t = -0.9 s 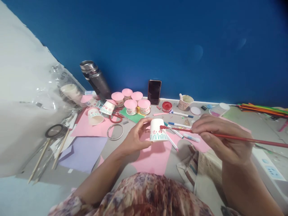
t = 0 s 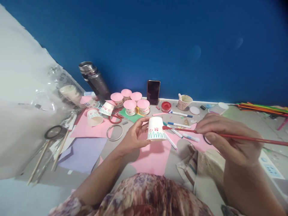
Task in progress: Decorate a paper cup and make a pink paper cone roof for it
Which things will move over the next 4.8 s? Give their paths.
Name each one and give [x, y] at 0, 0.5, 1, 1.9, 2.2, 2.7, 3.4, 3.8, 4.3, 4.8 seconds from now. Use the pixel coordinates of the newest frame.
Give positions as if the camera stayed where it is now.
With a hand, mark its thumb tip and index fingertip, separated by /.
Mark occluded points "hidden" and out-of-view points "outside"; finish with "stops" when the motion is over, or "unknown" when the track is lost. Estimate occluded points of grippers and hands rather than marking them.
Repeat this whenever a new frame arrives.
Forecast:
long red paintbrush: [226, 136] [226, 137] [227, 136] [227, 138] [227, 138] [228, 138] [227, 139] [229, 137] [227, 139] [198, 137]
right hand: [203, 135]/[198, 133] [203, 136]/[198, 134] [204, 136]/[199, 134] [205, 137]/[200, 136] [208, 137]/[203, 136] [208, 138]/[204, 136] [206, 139]/[201, 137] [209, 136]/[204, 134] [206, 139]/[200, 137] unknown

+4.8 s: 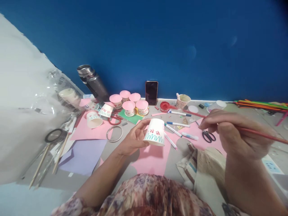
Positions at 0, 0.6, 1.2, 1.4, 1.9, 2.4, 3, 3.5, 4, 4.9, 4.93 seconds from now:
white paper cup with drawn grass, flowers and window: [155, 132] [157, 129] [150, 128] [147, 127] [149, 129] [150, 130] [151, 130] [151, 131] stops
long red paintbrush: [195, 135] [177, 134] [197, 121] [192, 120] [193, 127] [194, 127] [196, 127] [197, 129] [199, 129] [202, 128] [202, 128]
left hand: [152, 144]/[153, 121] [156, 147]/[153, 118] [148, 139]/[149, 119] [146, 138]/[146, 119] [147, 139]/[148, 121] [149, 140]/[149, 122] [147, 142]/[150, 122] stops

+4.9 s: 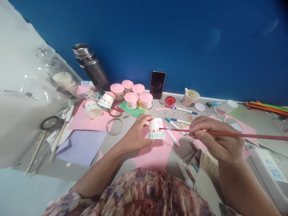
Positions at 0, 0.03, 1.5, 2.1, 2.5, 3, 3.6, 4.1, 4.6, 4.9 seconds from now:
left hand: [151, 140]/[156, 119] [151, 140]/[156, 119] [152, 141]/[157, 120] [152, 141]/[157, 120] [152, 141]/[158, 121] [151, 141]/[158, 120] [154, 141]/[158, 120] [158, 142]/[158, 121] [154, 142]/[158, 121] [153, 141]/[158, 121]
right hand: [193, 133]/[189, 136] [193, 133]/[189, 136] [194, 133]/[191, 137] [194, 133]/[191, 136] [194, 132]/[191, 136] [194, 133]/[192, 136] [194, 134]/[190, 138] [192, 135]/[190, 140] [194, 135]/[193, 140] [196, 135]/[195, 140]

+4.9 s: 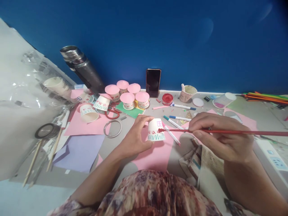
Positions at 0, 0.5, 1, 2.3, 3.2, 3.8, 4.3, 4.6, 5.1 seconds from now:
long red paintbrush: [223, 131] [229, 126] [231, 130] [234, 130] [233, 119] [231, 117] [232, 118] [232, 117] [234, 117]
right hand: [194, 132]/[193, 138] [201, 125]/[200, 131] [200, 130]/[196, 135] [199, 131]/[196, 136] [198, 124]/[197, 129] [195, 123]/[195, 127] [195, 123]/[195, 127] [195, 122]/[194, 127] [198, 121]/[197, 126]

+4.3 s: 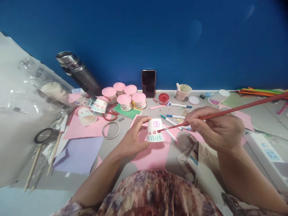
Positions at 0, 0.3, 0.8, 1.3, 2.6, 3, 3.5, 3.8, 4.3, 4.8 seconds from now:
long red paintbrush: [219, 113] [219, 113] [221, 112] [222, 110] [223, 118] stops
right hand: [187, 120]/[187, 124] [187, 119]/[186, 124] [190, 118]/[189, 123] [190, 117]/[190, 122] [193, 121]/[191, 124] [193, 120]/[190, 123] [199, 118]/[196, 121] [194, 119]/[193, 122] [195, 119]/[192, 122] [194, 120]/[190, 123]

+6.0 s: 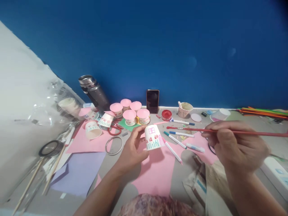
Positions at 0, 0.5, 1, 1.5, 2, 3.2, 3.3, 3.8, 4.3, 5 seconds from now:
white paper cup with drawn grass, flowers and window: [153, 137] [151, 126] [150, 124] [152, 126] [160, 132] [176, 151] [177, 150] [174, 141] [150, 134] [148, 138]
long red paintbrush: [230, 131] [241, 115] [170, 95] [173, 93] stops
left hand: [152, 150]/[147, 127] [151, 136]/[142, 119] [150, 133]/[142, 117] [152, 136]/[143, 116] [154, 140]/[156, 122] [175, 163]/[182, 137] [178, 164]/[182, 134] [171, 156]/[167, 129] [146, 140]/[147, 128] [143, 149]/[137, 130]
right hand: [216, 131]/[211, 128] [203, 109]/[196, 113] [166, 100]/[168, 104] [179, 120]/[178, 122] [178, 147]/[177, 138] [183, 169]/[178, 136] [183, 166]/[179, 137] [180, 165]/[179, 132] [184, 142]/[183, 143] [184, 146]/[181, 148]

